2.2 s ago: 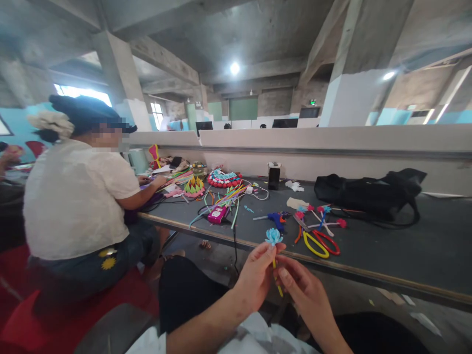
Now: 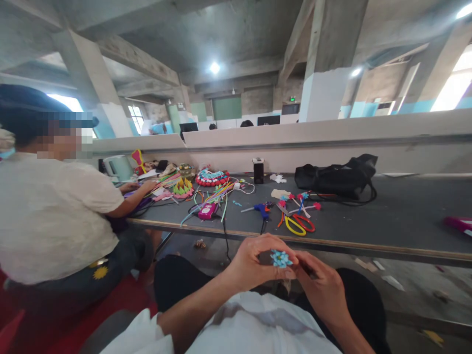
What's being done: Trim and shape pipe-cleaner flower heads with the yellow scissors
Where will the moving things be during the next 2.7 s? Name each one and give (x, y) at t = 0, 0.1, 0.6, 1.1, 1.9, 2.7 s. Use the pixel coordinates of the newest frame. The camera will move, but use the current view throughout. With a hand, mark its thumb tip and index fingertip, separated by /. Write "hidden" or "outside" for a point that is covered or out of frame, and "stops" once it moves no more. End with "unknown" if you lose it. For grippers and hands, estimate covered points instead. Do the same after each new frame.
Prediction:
light blue pipe-cleaner flower with yellow stem: (280, 260) (281, 260) (281, 256) (284, 262) (255, 234) (259, 224)
left hand: (298, 277)/(299, 260) (299, 280)/(301, 258) (299, 274)/(294, 238) (302, 274)/(305, 243) (265, 224)/(267, 206) (264, 221)/(262, 212)
right hand: (290, 260)/(284, 259) (291, 260)/(286, 258) (291, 262)/(287, 261) (284, 266)/(281, 273) (266, 284)/(260, 286) (270, 260)/(270, 267)

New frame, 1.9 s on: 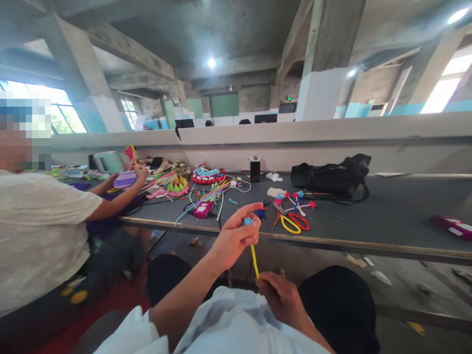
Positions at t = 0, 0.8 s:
light blue pipe-cleaner flower with yellow stem: (250, 234) (254, 224)
right hand: (260, 284)/(255, 286) (265, 260)/(264, 266)

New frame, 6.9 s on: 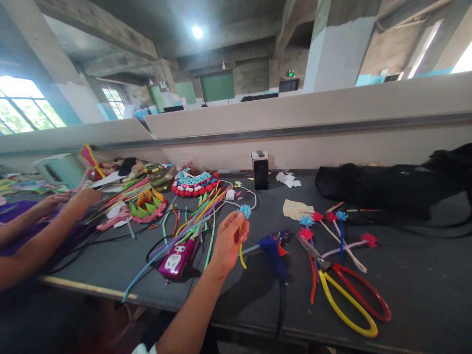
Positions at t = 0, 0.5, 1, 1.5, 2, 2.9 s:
light blue pipe-cleaner flower with yellow stem: (244, 219) (248, 222) (252, 224) (271, 217) (290, 210) (293, 209)
left hand: (245, 214)/(245, 222) (247, 217)/(252, 222) (248, 219)/(253, 232) (260, 228)/(262, 234) (267, 233)/(269, 245) (263, 238)/(261, 249)

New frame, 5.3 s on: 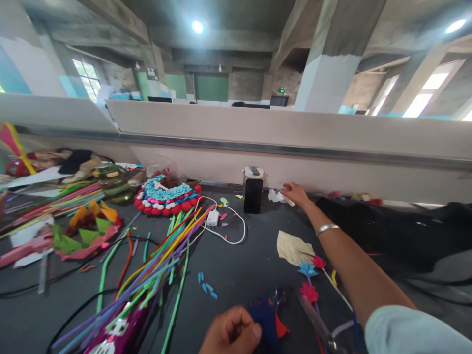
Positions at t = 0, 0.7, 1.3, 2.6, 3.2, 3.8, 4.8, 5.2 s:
large white tissue: (278, 196) (276, 190) (266, 236) (221, 291) (222, 271) (273, 340) (281, 327) (269, 314)
small white tissue scrap: hidden hidden (283, 249) (252, 285) stops
right hand: (281, 189)/(282, 187) (280, 198)/(276, 196) (277, 246)/(271, 244) (288, 331)/(283, 298) outside/(265, 331) outside/(280, 326) (323, 315)/(316, 313) (315, 313)/(309, 304)

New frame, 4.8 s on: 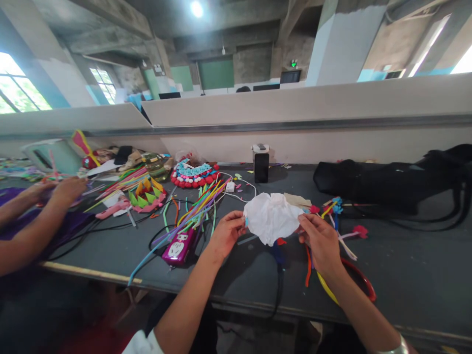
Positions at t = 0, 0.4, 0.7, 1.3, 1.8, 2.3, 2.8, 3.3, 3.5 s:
large white tissue: (271, 217) (265, 215) (226, 200) (269, 214) (268, 213) (297, 194) (294, 191) (302, 189) (333, 212)
beige paper piece: (298, 201) (298, 201) (298, 201) (298, 201) (298, 201) (298, 201) (291, 193) (294, 196) hidden
left hand: (247, 221)/(244, 217) (241, 215)/(240, 214) (235, 208)/(235, 205) (257, 217)/(262, 216) (260, 219)/(265, 215) (286, 202)/(291, 197) (290, 194)/(288, 190) (280, 198)/(283, 195) (291, 221)/(296, 217)
right hand: (298, 216)/(296, 220) (294, 217)/(293, 218) (294, 220)/(293, 218) (294, 221)/(293, 220) (274, 232)/(274, 230) (268, 246)/(269, 244) (278, 254)/(272, 255) (300, 227)/(298, 208) (300, 229)/(300, 212)

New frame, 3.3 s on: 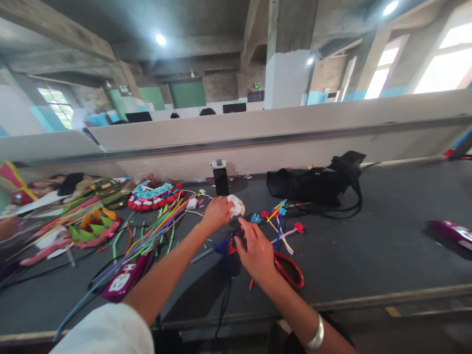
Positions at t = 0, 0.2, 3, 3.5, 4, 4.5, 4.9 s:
scissors with yellow and red handles: (281, 267) (281, 267) (281, 267) (281, 267) (281, 267) (281, 267) (272, 272)
large white tissue: (235, 205) (243, 222) (350, 225) stops
beige paper piece: (240, 209) hidden hidden (367, 238) stops
blue hot glue gun: (226, 250) (226, 250) (226, 250) (221, 254) (223, 253) (213, 250) (206, 251)
left hand: (229, 212)/(233, 209) (234, 234)/(239, 229) (208, 311)/(224, 284) (208, 256)/(212, 251) (209, 254)/(211, 253) (200, 252)/(200, 252) (192, 256)/(193, 256)
right hand: (238, 238)/(237, 221) (239, 240)/(239, 224) (248, 269)/(252, 274) (229, 261)/(231, 264) (223, 268)/(231, 250) (221, 269)/(220, 250) (268, 268)/(272, 252)

